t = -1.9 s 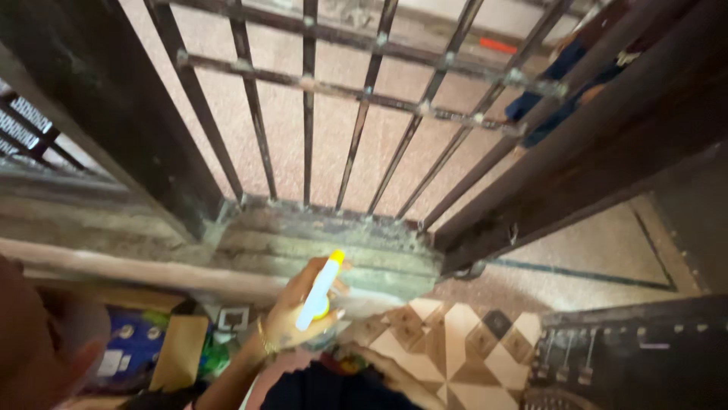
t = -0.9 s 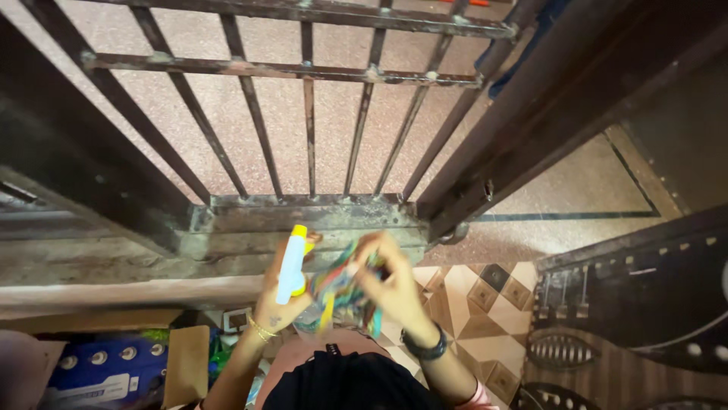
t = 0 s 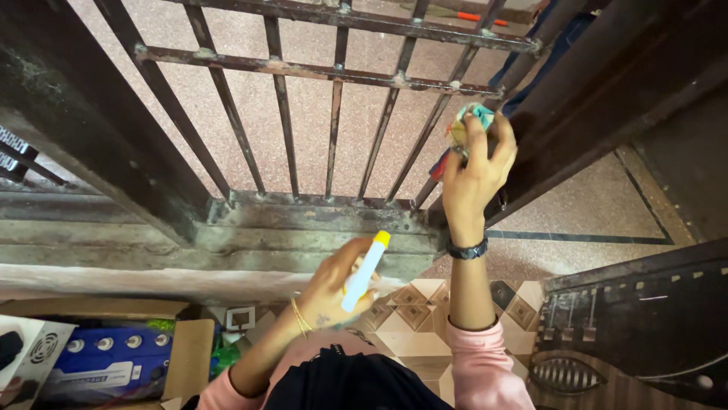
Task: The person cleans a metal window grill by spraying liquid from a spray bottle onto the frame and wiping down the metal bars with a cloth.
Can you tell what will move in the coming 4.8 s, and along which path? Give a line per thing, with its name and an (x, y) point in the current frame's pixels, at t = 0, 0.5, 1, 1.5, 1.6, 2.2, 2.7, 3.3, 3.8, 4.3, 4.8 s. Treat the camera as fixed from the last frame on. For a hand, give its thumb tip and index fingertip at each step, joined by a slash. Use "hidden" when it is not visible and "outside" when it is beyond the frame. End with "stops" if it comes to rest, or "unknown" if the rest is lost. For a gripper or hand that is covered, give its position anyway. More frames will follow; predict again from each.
clear spray bottle with white and yellow trigger head: (358, 287) (335, 312) (315, 308) (312, 335) (325, 346) (341, 354) (338, 344) (340, 342) (339, 339) (334, 340) (313, 340)
multicolored cloth: (466, 131) (447, 177) (435, 170) (415, 154) (405, 170) (432, 129) (397, 178) (366, 182) (375, 133) (330, 193) (334, 121)
left hand: (373, 293)/(375, 242) (357, 312)/(353, 262) (338, 303)/(329, 258) (329, 333)/(321, 287) (335, 333)/(322, 293) (362, 355)/(351, 311) (353, 344)/(347, 299) (352, 337)/(342, 298) (351, 333)/(340, 297) (345, 335)/(334, 296) (328, 335)/(310, 296)
right hand: (461, 149)/(470, 117) (451, 192)/(448, 162) (441, 183)/(440, 155) (417, 170)/(416, 142) (409, 189)/(405, 162) (441, 144)/(444, 119) (405, 194)/(404, 167) (371, 197)/(361, 177) (379, 149)/(374, 123) (344, 203)/(327, 181) (342, 147)/(340, 116)

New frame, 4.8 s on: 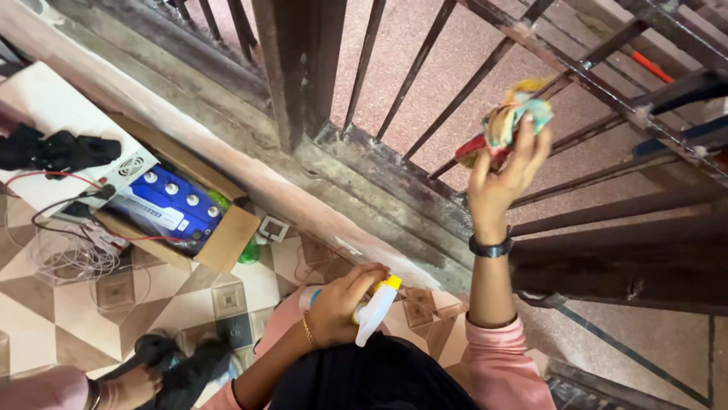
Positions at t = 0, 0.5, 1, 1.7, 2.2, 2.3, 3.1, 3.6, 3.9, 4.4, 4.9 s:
clear spray bottle with white and yellow trigger head: (366, 314) (342, 307) (288, 291) (258, 287) (299, 274) (297, 264) (340, 163) (353, 148) (350, 148) (321, 161) (295, 162)
multicolored cloth: (508, 122) (433, 155) (395, 100) (405, 83) (399, 118) (392, 129) (389, 140) (424, 73) (402, 117) (387, 70) (351, 112)
left hand: (381, 319)/(384, 273) (355, 313)/(355, 264) (302, 284)/(289, 246) (277, 279)/(256, 242) (320, 280)/(307, 227) (313, 266)/(307, 214) (352, 167)/(365, 122) (366, 154)/(386, 107) (364, 156)/(389, 107) (333, 171)/(360, 130) (311, 173)/(327, 130)
right hand: (495, 151)/(523, 122) (437, 173)/(443, 141) (396, 128)/(391, 90) (405, 94)/(414, 72) (402, 133)/(395, 108) (398, 146)/(392, 119) (397, 155)/(393, 133) (420, 101)/(426, 63) (397, 139)/(398, 114) (391, 101)/(400, 66) (354, 135)/(351, 117)

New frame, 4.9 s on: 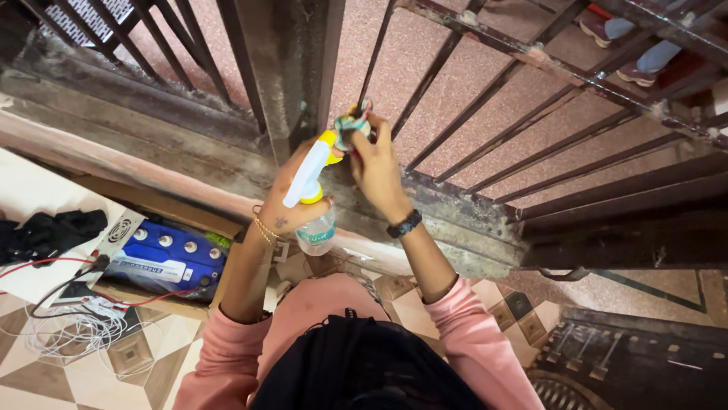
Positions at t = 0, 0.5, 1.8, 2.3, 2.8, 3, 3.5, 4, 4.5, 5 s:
clear spray bottle with white and yellow trigger head: (311, 195) (326, 212) (354, 210) (347, 222) (336, 233) (338, 243) (347, 257) (341, 253) (352, 258) (352, 270)
multicolored cloth: (351, 128) (379, 102) (399, 143) (389, 137) (365, 174) (383, 201) (406, 211) (407, 210) (487, 224) (479, 222)
left hand: (327, 201)/(338, 156) (338, 218)/(347, 163) (370, 211)/(379, 166) (361, 227)/(366, 181) (352, 237)/(353, 195) (354, 245)/(355, 206) (361, 261)/(368, 223) (358, 259)/(361, 220) (368, 265)/(375, 226) (366, 273)/(370, 232)
right hand: (358, 150)/(353, 133) (394, 113)/(391, 66) (406, 152)/(415, 125) (383, 149)/(407, 123) (354, 208)/(356, 178) (386, 216)/(388, 196) (411, 224)/(408, 210) (420, 215)/(430, 193) (480, 233)/(490, 222) (468, 225)/(487, 222)

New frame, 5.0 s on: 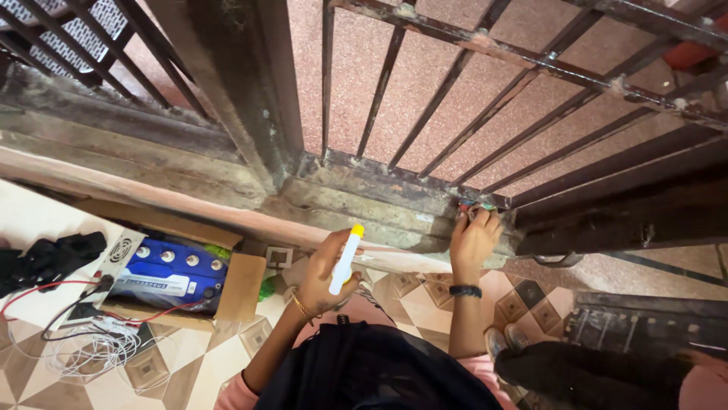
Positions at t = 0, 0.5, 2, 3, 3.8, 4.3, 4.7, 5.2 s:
clear spray bottle with white and yellow trigger head: (342, 271) (355, 275) (347, 279) (341, 288) (361, 294) (363, 294) (368, 291) (360, 290)
multicolored cloth: (471, 211) (392, 192) (374, 181) (434, 203) (417, 187) (352, 167) (456, 206) (355, 173)
left hand: (357, 273)/(357, 232) (368, 279)/(373, 237) (359, 278)/(361, 238) (354, 297)/(351, 247) (373, 301)/(364, 253) (370, 293)/(368, 249) (374, 291)/(379, 250) (368, 289)/(369, 248)
right hand: (461, 214)/(479, 209) (396, 213)/(385, 189) (377, 204)/(370, 182) (448, 210)/(443, 192) (427, 204)/(420, 185) (366, 195)/(357, 164) (458, 218)/(455, 199) (366, 197)/(355, 172)

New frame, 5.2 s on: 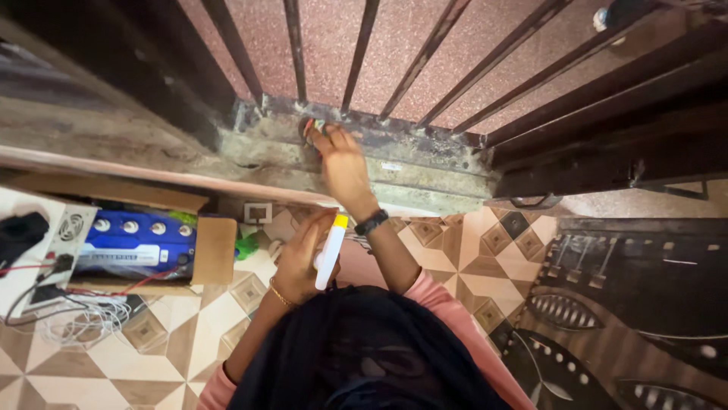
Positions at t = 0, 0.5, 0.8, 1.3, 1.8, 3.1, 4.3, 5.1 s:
clear spray bottle with white and yellow trigger head: (326, 260) (323, 256) (327, 251) (277, 241) (301, 246) (296, 255) (346, 240) (346, 241)
multicolored cloth: (313, 128) (437, 159) (330, 133) (432, 165) (398, 161) (337, 137) (425, 161) (426, 156)
left hand: (336, 257)/(332, 214) (331, 253)/(329, 210) (335, 250)/(334, 208) (289, 237)/(277, 197) (313, 241)/(297, 202) (307, 256)/(310, 212) (355, 239)/(353, 198) (354, 240)/(353, 195)
right hand: (329, 154)/(312, 127) (449, 162)/(447, 144) (341, 159)/(331, 137) (441, 164)/(439, 142) (415, 161)/(408, 140) (347, 166)/(336, 136) (433, 165)/(432, 142) (436, 163)/(432, 142)

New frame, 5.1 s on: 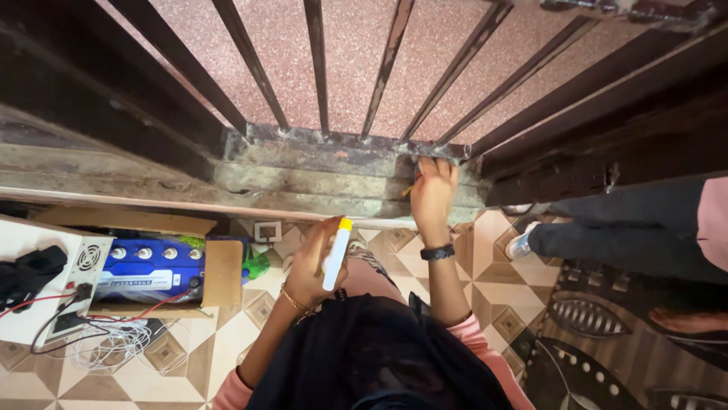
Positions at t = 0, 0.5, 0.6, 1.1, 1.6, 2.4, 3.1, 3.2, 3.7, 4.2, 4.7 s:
multicolored cloth: (416, 173) (465, 186) (468, 192) (411, 227) (420, 200) (430, 172) (522, 132) (572, 97) (575, 93) (532, 107) (614, 78)
left hand: (343, 261)/(338, 218) (341, 260)/(342, 221) (341, 260)/(341, 219) (341, 264)/(344, 223) (335, 263)/(335, 222) (332, 263)/(330, 222) (334, 266)/(334, 224) (339, 267)/(340, 227) (350, 268)/(354, 228) stops
right hand: (426, 179)/(421, 158) (472, 199)/(476, 180) (477, 204)/(480, 189) (429, 215)/(434, 191) (439, 203)/(441, 178) (436, 175)/(439, 156) (529, 155)/(541, 142) (561, 134)/(574, 112) (578, 131)/(606, 90) (504, 126)/(519, 112) (554, 110)/(611, 79)

